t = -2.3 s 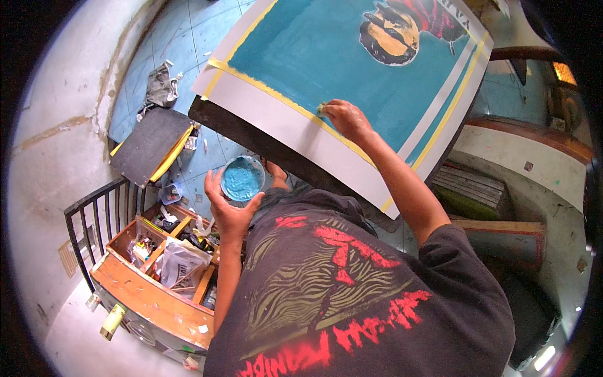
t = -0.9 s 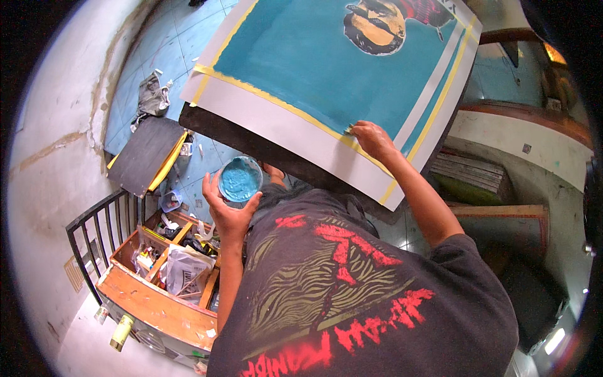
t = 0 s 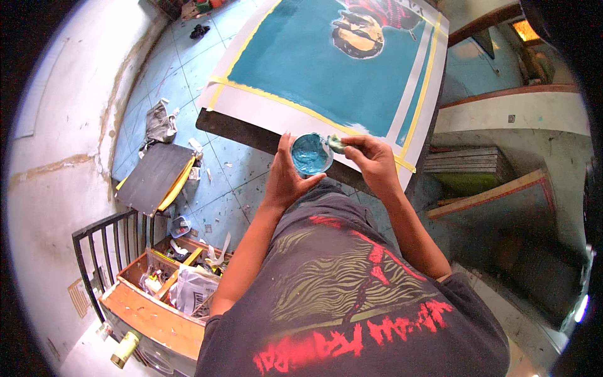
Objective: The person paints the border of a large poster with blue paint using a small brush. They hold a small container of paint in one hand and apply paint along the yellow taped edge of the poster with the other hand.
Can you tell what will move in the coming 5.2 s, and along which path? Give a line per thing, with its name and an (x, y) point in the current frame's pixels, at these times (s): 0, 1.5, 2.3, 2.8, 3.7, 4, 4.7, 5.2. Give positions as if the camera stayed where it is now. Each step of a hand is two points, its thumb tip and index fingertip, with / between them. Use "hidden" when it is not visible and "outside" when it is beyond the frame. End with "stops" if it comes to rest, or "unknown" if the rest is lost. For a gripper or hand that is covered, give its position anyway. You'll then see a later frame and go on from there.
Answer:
clear cup of blue paint: (311, 155) (296, 175) (295, 180) (301, 176) (303, 179) (302, 180) (299, 185) (294, 189)
small yellow-green sponge brush: (335, 144) (318, 109) (308, 104) (368, 135) (351, 126) (350, 119) (338, 116) (308, 104)
left hand: (324, 176)/(289, 132) (312, 189)/(268, 163) (313, 192)/(269, 172) (318, 189)/(272, 165) (321, 192)/(279, 169) (319, 192)/(274, 171) (317, 197)/(269, 177) (312, 199)/(263, 183)
right hand: (345, 149)/(342, 142) (324, 110)/(322, 111) (314, 104)/(312, 106) (375, 134)/(370, 136) (356, 127)/(353, 126) (357, 123)/(351, 123) (344, 120)/(339, 119) (311, 105)/(309, 105)

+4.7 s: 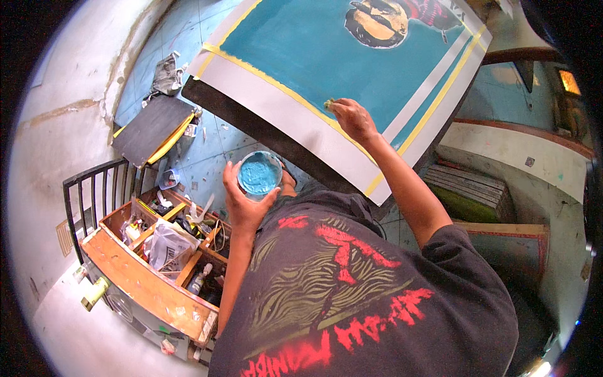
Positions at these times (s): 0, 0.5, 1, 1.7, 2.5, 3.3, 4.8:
clear cup of blue paint: (259, 174) (253, 178) (256, 174) (262, 174) (266, 172) (273, 171) (274, 171)
small yellow-green sponge brush: (330, 105) (300, 86) (325, 107) (346, 125) (339, 116) (361, 133) (362, 132)
left hand: (277, 190)/(228, 162) (272, 192)/(222, 167) (275, 189)/(225, 163) (280, 189)/(233, 161) (285, 188)/(237, 157) (288, 188)/(243, 155) (288, 188)/(245, 155)
right hand: (335, 110)/(330, 108) (303, 88)/(302, 87) (331, 111)/(327, 110) (354, 131)/(350, 129) (346, 121)/(339, 118) (368, 141)/(363, 139) (369, 139)/(363, 135)

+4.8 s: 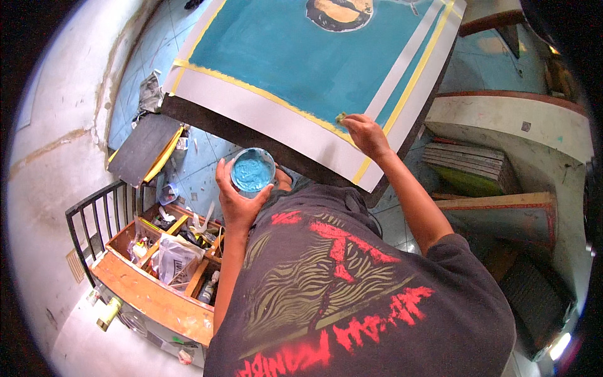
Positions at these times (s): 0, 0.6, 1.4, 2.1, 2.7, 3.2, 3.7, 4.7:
clear cup of blue paint: (253, 172) (248, 173) (242, 174) (231, 186) (222, 188) (216, 192) (209, 183) (208, 181)
small yellow-green sponge brush: (341, 119) (330, 115) (327, 109) (267, 80) (265, 81) (244, 69) (279, 62) (317, 104)
left hand: (270, 187)/(222, 160) (265, 187)/(216, 162) (262, 188)/(212, 164) (252, 197)/(200, 182) (242, 196)/(195, 187) (236, 199)/(189, 191) (229, 193)/(184, 180) (224, 195)/(186, 171)
right hand: (350, 125)/(343, 122) (339, 124)/(333, 121) (332, 113)/(327, 111) (270, 84)/(270, 85) (270, 82)/(267, 82) (250, 74)/(248, 73) (285, 66)/(282, 62) (323, 103)/(318, 102)

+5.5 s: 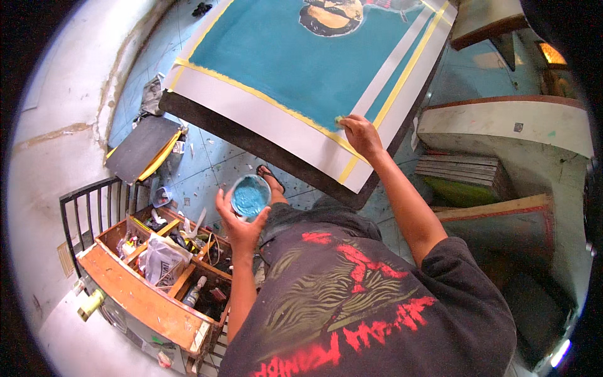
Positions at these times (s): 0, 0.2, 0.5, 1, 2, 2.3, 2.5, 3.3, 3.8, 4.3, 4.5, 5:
clear cup of blue paint: (250, 197) (270, 219) (276, 231) (279, 212) (372, 178) (372, 181) (374, 177) (381, 189) (399, 206) stops
small yellow-green sponge brush: (339, 122) (335, 126) (337, 124) (350, 125) (385, 172) (377, 170) (376, 171) (359, 104) (342, 135) (345, 137) (346, 140) (349, 142)
left hand: (268, 209)/(221, 190) (290, 229)/(240, 214) (297, 239)/(246, 226) (300, 222)/(250, 207) (392, 183)/(348, 175) (393, 184)/(346, 177) (392, 182)/(349, 172) (398, 182)/(359, 207) (414, 193)/(383, 230) (416, 196)/(386, 235) (416, 196)/(387, 235) (419, 191)/(387, 232)
right hand: (347, 126)/(339, 124) (343, 131)/(336, 129) (344, 134)/(339, 133) (355, 124)/(349, 123) (397, 174)/(389, 166) (390, 177)/(382, 170) (390, 174)/(381, 167) (365, 100)/(357, 100) (349, 130)/(344, 133) (351, 134)/(346, 138) stops

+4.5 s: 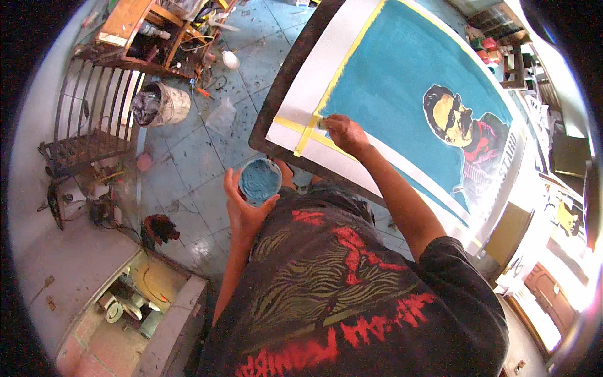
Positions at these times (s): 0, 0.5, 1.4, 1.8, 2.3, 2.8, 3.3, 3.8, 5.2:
small yellow-green sponge brush: (321, 123) (320, 126) (334, 121) (336, 133) (327, 129) (326, 131) (315, 125) (315, 126) (315, 121)
left hand: (276, 196)/(229, 169) (282, 196)/(232, 168) (284, 197)/(237, 169) stops
right hand: (329, 129)/(323, 126) (332, 129)/(324, 127) (342, 124)/(332, 122) (343, 138)/(334, 135) (335, 136)/(329, 132) (334, 134)/(325, 131) (324, 131)/(316, 127) (321, 130)/(315, 128) (325, 127)/(317, 124)

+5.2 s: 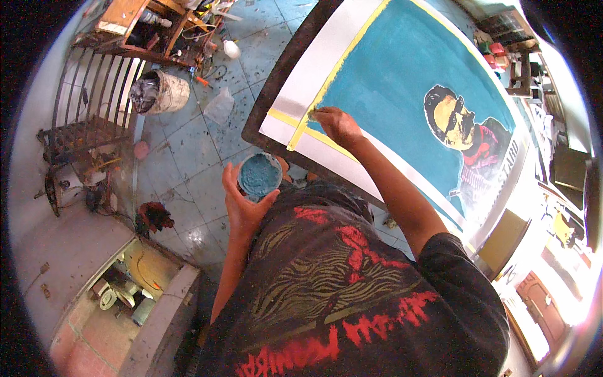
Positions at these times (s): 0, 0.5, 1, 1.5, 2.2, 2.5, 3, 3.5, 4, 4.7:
clear cup of blue paint: (259, 176) (260, 175) (260, 176) (262, 175) (246, 159) (243, 159) (267, 171) (274, 176) (273, 179) (280, 182)
small yellow-green sponge brush: (312, 115) (318, 110) (320, 109) (331, 120) (326, 102) (328, 91) (331, 112) (337, 110) (337, 98) (333, 118)
left hand: (279, 192)/(229, 163) (280, 191)/(229, 162) (280, 193)/(229, 164) (281, 191)/(231, 161) (262, 175)/(220, 143) (259, 173)/(217, 143) (285, 185)/(236, 161) (294, 192)/(246, 167) (292, 194)/(242, 168) (299, 197)/(249, 169)
right hand: (322, 122)/(313, 118) (324, 114)/(318, 111) (327, 115)/(320, 113) (338, 126)/(330, 123) (331, 106)/(328, 102) (334, 99)/(330, 96) (337, 112)/(332, 112) (344, 118)/(337, 115) (341, 98)/(336, 97) (337, 125)/(332, 122)

